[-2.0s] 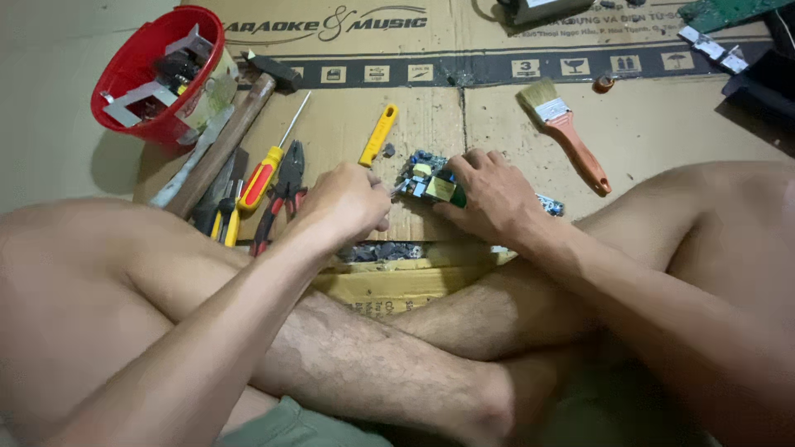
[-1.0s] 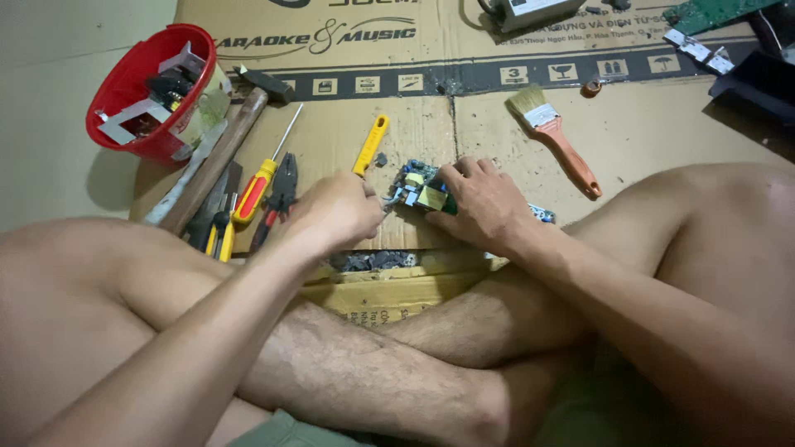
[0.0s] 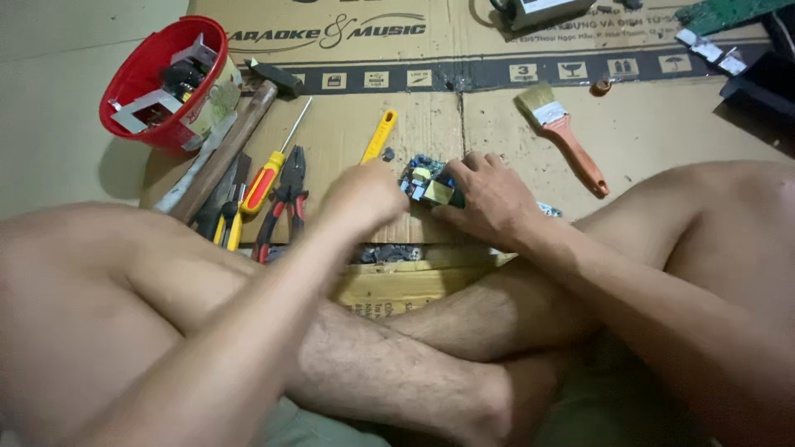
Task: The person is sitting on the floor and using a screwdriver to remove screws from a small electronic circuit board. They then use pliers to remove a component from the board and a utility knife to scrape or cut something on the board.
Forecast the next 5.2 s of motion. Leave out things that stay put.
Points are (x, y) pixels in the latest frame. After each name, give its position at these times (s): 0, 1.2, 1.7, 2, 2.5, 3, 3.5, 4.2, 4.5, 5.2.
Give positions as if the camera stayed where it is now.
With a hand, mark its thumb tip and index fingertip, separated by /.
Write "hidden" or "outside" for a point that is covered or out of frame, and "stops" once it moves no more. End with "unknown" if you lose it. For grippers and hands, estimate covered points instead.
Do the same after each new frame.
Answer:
long circuit board with yellow transformers: (446, 192) (447, 193) (446, 194) (445, 193) (446, 193) (447, 193) (446, 192) (478, 194) (474, 198) (427, 188)
small thin screwdriver: hidden hidden hidden hidden hidden (405, 206) (389, 205) (360, 204) (359, 200) (355, 192)
left hand: (394, 204)/(386, 206) (406, 216)/(391, 216) (411, 223)/(408, 230) (401, 219)/(392, 227) (403, 247)/(396, 241) (420, 216)/(388, 201) (418, 222)/(394, 209) (362, 223)/(364, 235) (357, 216)/(360, 225) (362, 217)/(358, 225)
right hand: (436, 210)/(450, 177) (434, 212)/(451, 179) (438, 211)/(452, 179) (436, 211)/(451, 178) (435, 213)/(451, 179) (433, 214)/(454, 180) (436, 214)/(448, 179) (395, 210)/(404, 189) (394, 202)/(402, 192) (409, 198)/(411, 166)

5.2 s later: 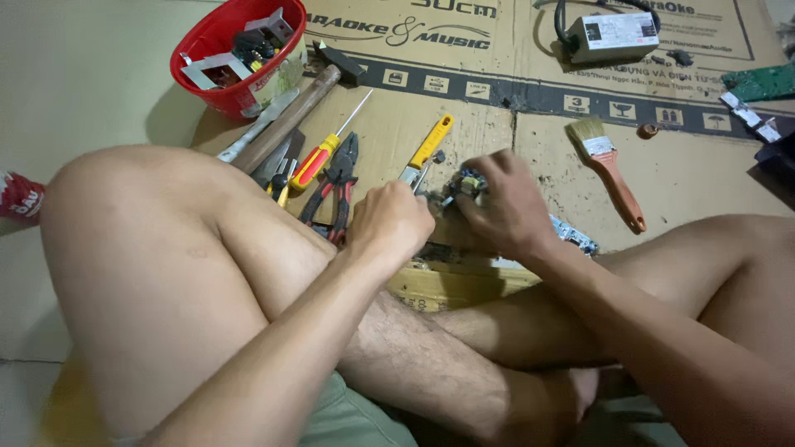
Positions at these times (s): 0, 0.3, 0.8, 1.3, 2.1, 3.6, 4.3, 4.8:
long circuit board with yellow transformers: (478, 194) (491, 205) stops
small thin screwdriver: (416, 184) (451, 188) (436, 178) (466, 187) (475, 196) (422, 178) (430, 180) (400, 169)
small light-blue component: hidden hidden hidden hidden hidden (441, 203) (445, 204) (408, 156)
left hand: (422, 208)/(409, 216) (443, 211)/(441, 202) (439, 200)/(431, 196) (440, 203)/(459, 198) (438, 218)/(459, 198) (430, 198)/(434, 204) (436, 204)/(436, 218) (404, 151)/(402, 158)
right hand: (459, 200)/(466, 170) (478, 224)/(498, 190) (482, 220)/(497, 190) (483, 219)/(498, 190) (481, 221)/(497, 202) stops

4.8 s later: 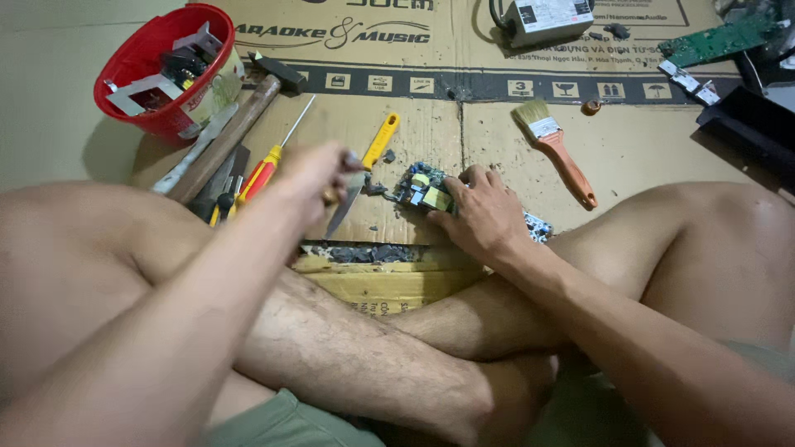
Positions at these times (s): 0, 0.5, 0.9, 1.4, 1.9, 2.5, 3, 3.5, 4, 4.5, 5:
small thin screwdriver: (344, 174) (284, 164) (377, 199) (388, 207) (382, 212) (380, 207) (377, 207) (379, 209) (378, 211) (380, 206) (387, 208)
dark grey chunk of potting compound: (375, 190) (375, 190) (375, 190) (375, 190) (368, 182) (369, 180) (357, 163) stops
left hand: (345, 155)/(346, 163) (292, 122)/(289, 123) (379, 212)/(386, 208) (379, 229)/(374, 226) (390, 227)/(382, 244) (384, 222)/(386, 214) (371, 218)/(374, 215) (383, 230)/(377, 249) (380, 237)/(380, 252) (381, 227)/(380, 230) (372, 231)/(372, 234)
right hand: (432, 214)/(449, 194) (433, 217)/(448, 188) (423, 225)/(441, 191) (424, 220)/(433, 189) stops

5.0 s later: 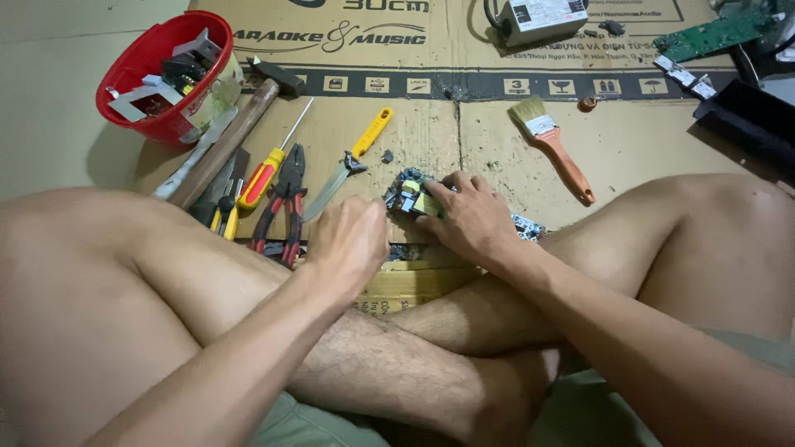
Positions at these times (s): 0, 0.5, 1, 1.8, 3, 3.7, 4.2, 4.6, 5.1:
left hand: (371, 231)/(371, 234) (382, 221)/(386, 220) (365, 231)/(377, 221) (382, 234)/(388, 240) (376, 234)/(386, 238) (381, 225)/(391, 221) (366, 200)/(375, 207) (373, 231)/(375, 217) (364, 196)/(365, 206)

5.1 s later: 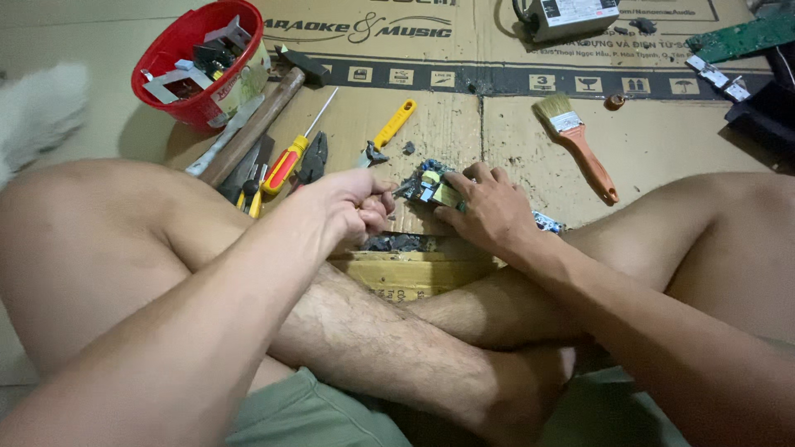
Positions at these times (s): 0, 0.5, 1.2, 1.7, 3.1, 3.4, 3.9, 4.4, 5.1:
small thin screwdriver: (394, 195) (398, 193) (405, 191) (403, 193) (391, 164) (393, 164) (388, 163) (385, 162) (387, 176)
left hand: (385, 185)/(386, 195) (410, 211)/(404, 213) (400, 192)/(407, 192) (407, 208)/(412, 204) (399, 193)/(395, 184) (402, 188)/(401, 188) (404, 182)/(397, 182) (402, 183)/(395, 182) (400, 198)/(395, 195)

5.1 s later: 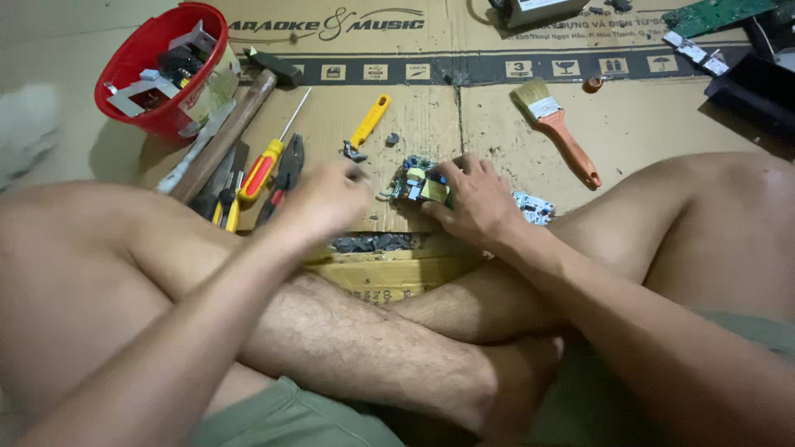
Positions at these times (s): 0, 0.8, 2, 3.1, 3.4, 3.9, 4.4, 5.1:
small thin screwdriver: (363, 176) (392, 197) (393, 199) (400, 193) (401, 197) hidden hidden hidden
left hand: (377, 198)/(373, 195) (376, 211)/(388, 207) (383, 214)/(405, 207) (389, 209)/(400, 197) (393, 205)/(403, 216) (418, 200)/(415, 197) (438, 224)/(440, 232) (409, 204)/(396, 200)
right hand: (426, 205)/(435, 177) (424, 204)/(438, 180) (427, 206)/(438, 178) (427, 201)/(440, 175) (426, 205)/(439, 177) (430, 207)/(440, 178) (436, 195)/(446, 174) (430, 215)/(453, 172)

